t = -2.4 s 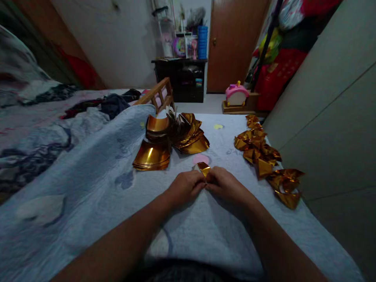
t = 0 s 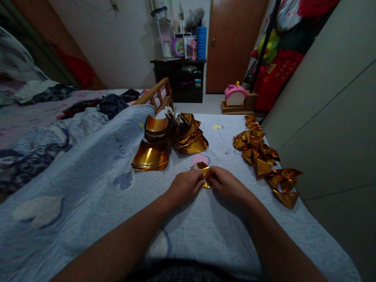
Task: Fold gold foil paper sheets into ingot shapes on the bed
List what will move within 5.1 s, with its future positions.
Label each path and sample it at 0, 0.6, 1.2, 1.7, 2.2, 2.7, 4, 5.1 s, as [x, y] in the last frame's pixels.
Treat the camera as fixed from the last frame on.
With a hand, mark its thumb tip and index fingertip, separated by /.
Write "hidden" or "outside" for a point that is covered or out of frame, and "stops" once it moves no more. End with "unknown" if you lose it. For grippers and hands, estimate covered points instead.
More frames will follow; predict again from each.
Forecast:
left hand: [201, 182]/[203, 183] [202, 182]/[204, 182] [203, 182]/[204, 181] [203, 182]/[204, 182] [201, 183]/[201, 183] [200, 181]/[199, 180] [188, 180]/[199, 171] [198, 173]/[201, 172]
right hand: [211, 179]/[208, 182] [206, 184]/[207, 182] [209, 182]/[207, 182] [205, 184]/[206, 181] [205, 184]/[205, 181] [201, 182]/[204, 179] [211, 181]/[208, 179] [215, 174]/[209, 174]

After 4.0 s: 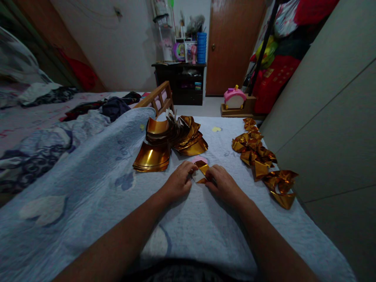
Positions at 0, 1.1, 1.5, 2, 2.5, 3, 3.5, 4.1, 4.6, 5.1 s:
left hand: [188, 181]/[199, 172] [197, 174]/[201, 174] [198, 175]/[200, 175] [199, 174]/[201, 175] [196, 174]/[200, 174] [196, 172]/[197, 172] [196, 171]/[196, 171] [197, 172]/[193, 173] [202, 175]/[202, 176] [203, 178]/[203, 183]
right hand: [210, 182]/[207, 181] [214, 176]/[208, 176] [215, 173]/[211, 166] [214, 174]/[210, 175] [212, 175]/[208, 177] [212, 174]/[209, 174] [211, 171]/[208, 172] [211, 172]/[209, 172] [208, 174]/[210, 177] [206, 179]/[209, 181]

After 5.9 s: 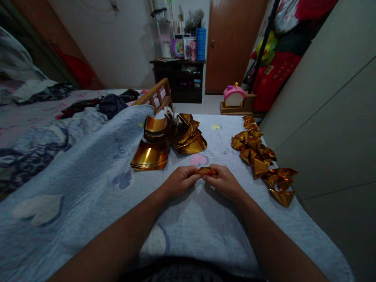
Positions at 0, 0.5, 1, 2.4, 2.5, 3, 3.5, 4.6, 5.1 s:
left hand: [201, 176]/[199, 182] [198, 175]/[195, 180] [198, 174]/[193, 180] [197, 169]/[199, 167] [197, 168]/[198, 166] [195, 163]/[198, 166] [193, 161]/[196, 166] [199, 178]/[199, 169] [198, 178]/[199, 169]
right hand: [204, 177]/[208, 179] [208, 175]/[212, 178] [211, 173]/[211, 177] [207, 172]/[202, 170] [208, 169]/[204, 167] [210, 164]/[210, 170] [210, 169]/[211, 169] [210, 170]/[209, 167] [210, 169]/[208, 166]

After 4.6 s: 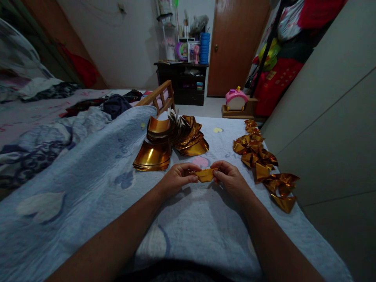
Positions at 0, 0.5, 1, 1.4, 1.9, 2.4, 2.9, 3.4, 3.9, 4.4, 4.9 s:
left hand: [201, 180]/[201, 171] [200, 180]/[201, 172] [198, 173]/[197, 171] [195, 172]/[194, 171] [195, 171]/[195, 171] [195, 173]/[193, 173] [194, 172]/[194, 173] [195, 174]/[195, 173] [196, 171]/[194, 172] stops

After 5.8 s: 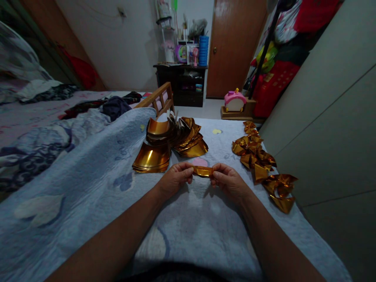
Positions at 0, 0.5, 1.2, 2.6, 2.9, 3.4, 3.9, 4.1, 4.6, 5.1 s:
folded gold foil ingot: [203, 172] [205, 171] [185, 150] [217, 155] [237, 145] [248, 151] hidden hidden hidden hidden
left hand: [196, 170]/[195, 171] [198, 174]/[196, 172] [176, 157]/[179, 155] [176, 159]/[172, 150] [173, 162]/[174, 156] [172, 161]/[171, 153] [168, 160]/[168, 164] [166, 160]/[167, 164] [170, 159]/[167, 164] [167, 159]/[167, 160]
right hand: [213, 173]/[213, 172] [218, 166]/[217, 164] [217, 168]/[217, 166] [224, 161]/[224, 160] [238, 156]/[240, 151] [243, 155]/[261, 147] [232, 159]/[241, 148] [230, 160]/[237, 149] [228, 161]/[234, 151] [226, 161]/[231, 152]

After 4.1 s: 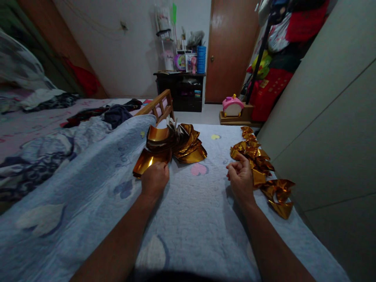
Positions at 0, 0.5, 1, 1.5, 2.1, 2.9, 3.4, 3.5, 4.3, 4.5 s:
gold foil sheet with white back: [150, 161] [151, 161] [150, 162] [150, 162] [192, 165] [207, 176] [205, 176] [202, 181] [197, 181] [197, 179]
left hand: [166, 166]/[167, 171] [170, 165]/[167, 171] [167, 166]/[167, 166] [166, 166]/[168, 164] [186, 176]/[190, 178] [197, 195]/[205, 192] [198, 187]/[191, 164] [193, 183]/[188, 164] [195, 186]/[197, 166] [198, 187]/[198, 166]
right hand: [229, 165]/[235, 154] [227, 166]/[232, 156] [225, 167]/[229, 157] [224, 167]/[228, 158] [218, 167]/[217, 164] [217, 169]/[220, 170] [214, 174]/[214, 170] [212, 177]/[211, 173] [207, 184]/[207, 185] [210, 178]/[212, 182]

